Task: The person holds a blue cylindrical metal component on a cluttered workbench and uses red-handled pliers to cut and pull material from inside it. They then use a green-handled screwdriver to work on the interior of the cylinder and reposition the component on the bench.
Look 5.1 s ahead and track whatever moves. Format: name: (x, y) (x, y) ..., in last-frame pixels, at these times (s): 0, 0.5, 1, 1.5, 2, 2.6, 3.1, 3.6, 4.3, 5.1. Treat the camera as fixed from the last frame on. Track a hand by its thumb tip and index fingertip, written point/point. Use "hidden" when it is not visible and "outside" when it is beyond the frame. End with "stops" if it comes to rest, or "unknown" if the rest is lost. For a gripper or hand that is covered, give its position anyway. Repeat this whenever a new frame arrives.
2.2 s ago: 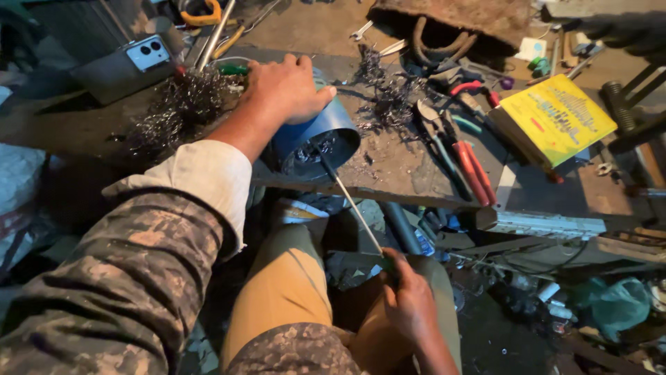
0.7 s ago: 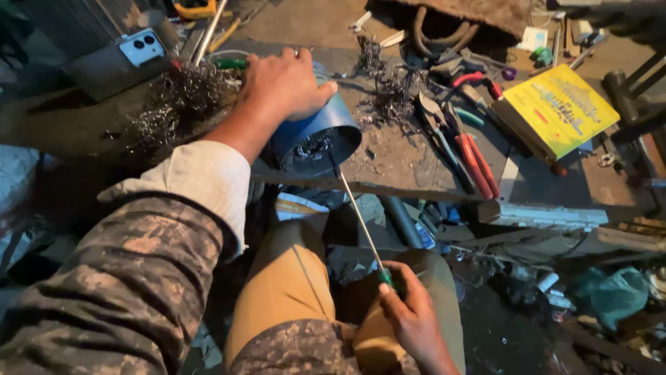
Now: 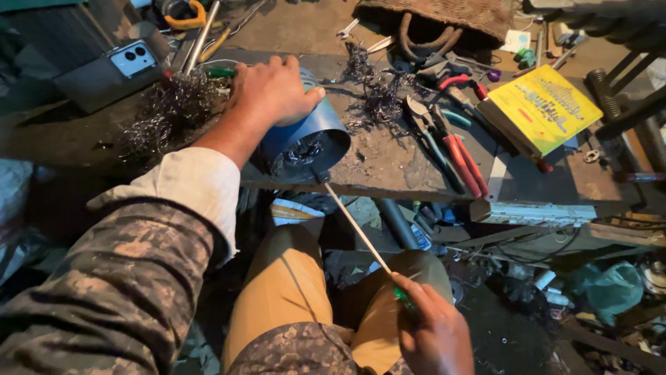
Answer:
long green-handled screwdriver: (375, 253) (404, 242) (382, 263) (384, 266) (424, 244) (407, 250) (376, 244) (432, 245) (385, 242) (377, 252)
right hand: (406, 318)/(394, 272) (426, 294)/(418, 254) (419, 316)/(411, 274) (429, 317)/(420, 284) (454, 311)/(449, 278) (438, 310)/(435, 279) (407, 305)/(399, 264) (455, 309)/(455, 273) (415, 298)/(408, 260) (408, 311)/(400, 269)

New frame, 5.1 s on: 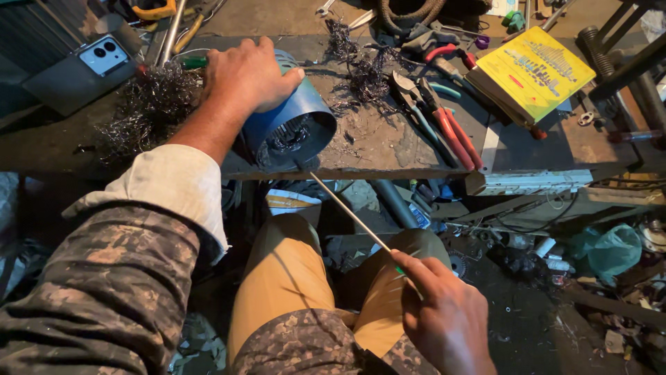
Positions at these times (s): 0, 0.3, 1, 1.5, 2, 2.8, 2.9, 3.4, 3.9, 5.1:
long green-handled screwdriver: (371, 234) (387, 234) (380, 235) (407, 227) (389, 225) (382, 226) (380, 225) (381, 225) (380, 225) (341, 146)
left hand: (300, 73)/(261, 49) (301, 73)/(261, 48) (302, 73)/(262, 48) (301, 73)/(262, 46) (302, 72)/(262, 45) (303, 72)/(263, 42) (304, 72)/(263, 42) (304, 70)/(263, 41) (303, 71)/(263, 43) (312, 89)/(300, 56)
right hand: (406, 290)/(396, 250) (417, 286)/(410, 253) (413, 287)/(404, 250) (439, 282)/(433, 248) (425, 283)/(417, 248) (415, 282)/(408, 249) (415, 282)/(409, 250) (414, 280)/(410, 250) (415, 279)/(408, 250) (302, 37)/(303, 5)

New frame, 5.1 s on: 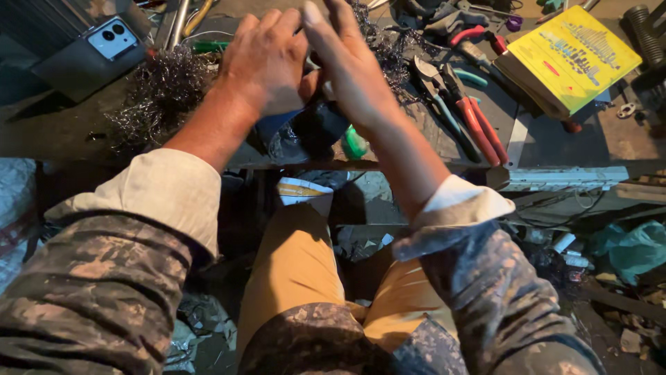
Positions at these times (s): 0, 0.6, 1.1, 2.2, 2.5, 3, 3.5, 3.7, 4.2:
blue cylindrical metal motor housing: (297, 109) (297, 109) (294, 99) stops
long green-handled screwdriver: (353, 138) (349, 137) (346, 136) (442, 207) (349, 219) (343, 216) (346, 224) stops
left hand: (323, 75)/(311, 38) (309, 48)/(299, 28) (326, 49)/outside (320, 58)/(272, 21) (321, 59)/(273, 26) (318, 58)/(273, 22) (319, 59)/(273, 26) stops
right hand: (312, 16)/outside (252, 43)/outside (345, 150)/(360, 133) (396, 291)/(395, 293) (373, 289)/(376, 288) (365, 285)/(370, 284) (367, 287)/(372, 286) (368, 283)/(376, 285) (370, 283)/(375, 280)

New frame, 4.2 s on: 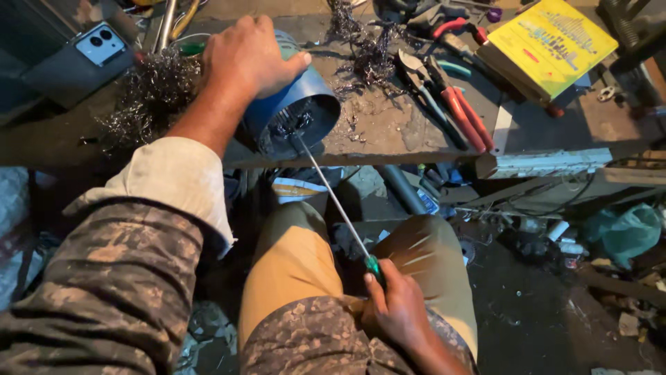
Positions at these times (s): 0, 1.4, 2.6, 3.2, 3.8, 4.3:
blue cylindrical metal motor housing: (289, 94) (286, 95) (267, 100) (282, 103) (294, 102) (301, 99)
long green-handled screwdriver: (346, 218) (366, 204) (385, 199) (386, 198) (391, 191) (377, 198)
left hand: (307, 59)/(262, 30) (253, 28)/(191, 9) (294, 22)/(275, 27) (310, 72)/(300, 71) (314, 4)/(298, 20) (336, 34)/(295, 25)
right hand: (369, 273)/(374, 270) (373, 267)/(383, 278) (383, 262)/(387, 270) (382, 262)/(385, 266) (392, 254)/(389, 266) (386, 263)/(385, 267)

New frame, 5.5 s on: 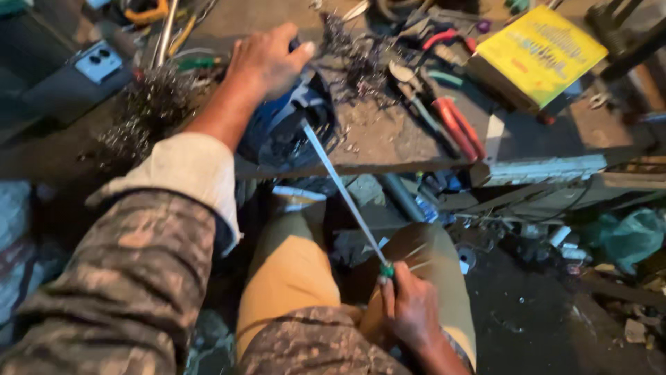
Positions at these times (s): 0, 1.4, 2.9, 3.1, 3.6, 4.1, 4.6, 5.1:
long green-handled screwdriver: (355, 214) (345, 226) (347, 221) (358, 213) (343, 219) (403, 202) (372, 218) (359, 230)
right hand: (379, 276)/(388, 278) (372, 281)/(381, 284) (370, 281)/(379, 283) (373, 280)/(381, 284) (369, 284)/(379, 285) (395, 264)/(399, 280) (395, 283)/(401, 253) (390, 290)/(385, 256)

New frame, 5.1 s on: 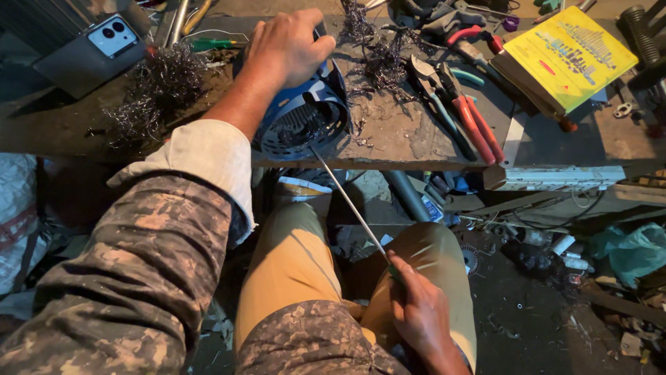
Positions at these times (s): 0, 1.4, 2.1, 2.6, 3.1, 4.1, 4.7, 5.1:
blue cylindrical metal motor housing: (299, 98) hidden (295, 113) (296, 104) (297, 104) (301, 112) (302, 104) (292, 94)
long green-handled screwdriver: (366, 227) (350, 238) (332, 218) (327, 221) (324, 224) (326, 228) (398, 203) (395, 94)
right hand: (393, 289)/(392, 255) (362, 274)/(375, 268) (339, 243)/(346, 250) (328, 262)/(333, 273) (327, 273)/(329, 285) (337, 245)/(326, 257) (392, 280)/(398, 265) (411, 149)/(421, 128)

